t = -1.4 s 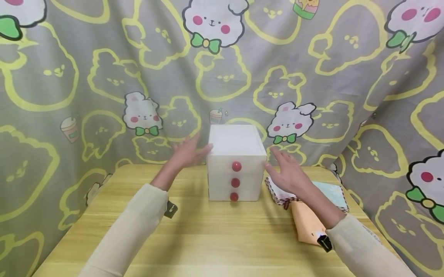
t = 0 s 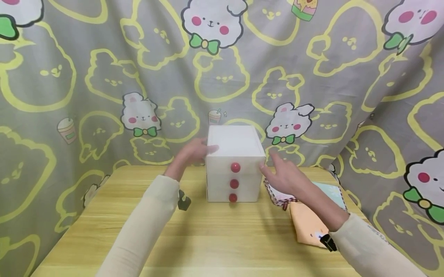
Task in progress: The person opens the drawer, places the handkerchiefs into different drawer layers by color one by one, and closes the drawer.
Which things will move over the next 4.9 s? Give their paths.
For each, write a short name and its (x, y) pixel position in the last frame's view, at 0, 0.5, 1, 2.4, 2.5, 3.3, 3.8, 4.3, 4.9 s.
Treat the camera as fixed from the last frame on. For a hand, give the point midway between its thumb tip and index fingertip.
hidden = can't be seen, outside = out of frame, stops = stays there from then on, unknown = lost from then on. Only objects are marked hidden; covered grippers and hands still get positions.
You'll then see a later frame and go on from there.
white drawer with red knob: (235, 165) (235, 165) (235, 165) (235, 165) (235, 166) (235, 165) (235, 165) (235, 167) (236, 175)
right hand: (267, 158) (257, 176) (240, 173) (233, 166) (233, 167) (233, 166) (233, 166) (233, 170) (234, 185)

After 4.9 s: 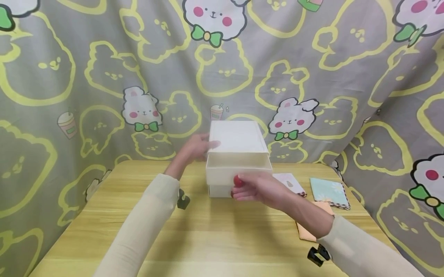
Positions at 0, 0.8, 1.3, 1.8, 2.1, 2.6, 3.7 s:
white drawer with red knob: (239, 172) (240, 183) stops
right hand: (236, 182) (238, 201) (238, 203) (251, 209) (265, 188) (291, 155) (337, 189)

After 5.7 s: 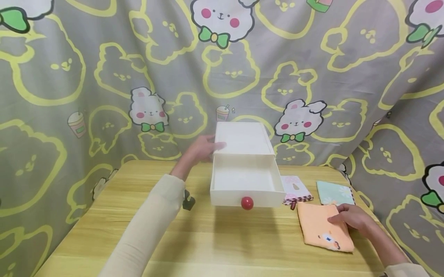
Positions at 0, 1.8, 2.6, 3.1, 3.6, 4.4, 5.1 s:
orange handkerchief: (325, 227) (315, 211) (310, 189) (308, 169) (299, 162) (283, 151) (260, 163)
right hand: (334, 219) (323, 198) (322, 179) (319, 155) unknown

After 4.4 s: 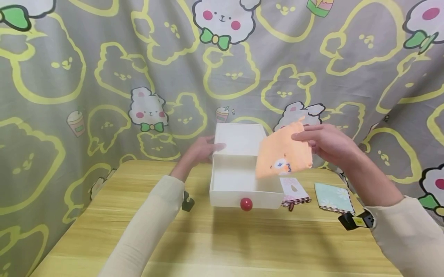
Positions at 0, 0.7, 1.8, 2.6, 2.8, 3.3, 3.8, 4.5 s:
orange handkerchief: (284, 152) (262, 164) (252, 169) (255, 171) (254, 172) (247, 173) stops
right hand: (293, 136) (268, 147) (270, 159) (263, 162) (263, 163) (258, 167) (256, 168) (263, 168)

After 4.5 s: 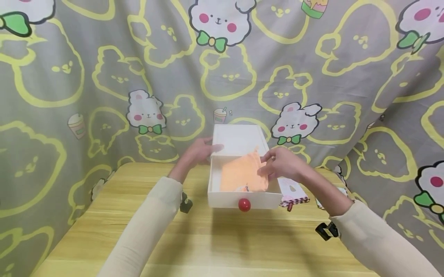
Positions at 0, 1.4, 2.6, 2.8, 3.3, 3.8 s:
right hand: (261, 169) (259, 171) (255, 162) (251, 173) (248, 213) (244, 209)

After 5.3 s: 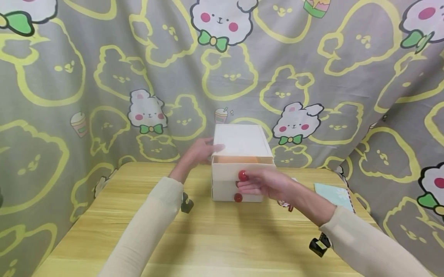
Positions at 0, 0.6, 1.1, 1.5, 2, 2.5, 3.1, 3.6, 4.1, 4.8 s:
white drawer with red knob: (232, 186) (232, 186) (232, 186) (232, 186) (232, 186) (232, 186) (239, 180) (240, 180) (240, 180) (239, 188)
right hand: (242, 176) (242, 170) (241, 167) (242, 167) (249, 182) (241, 185) (238, 183) (239, 182) (238, 183) (238, 193)

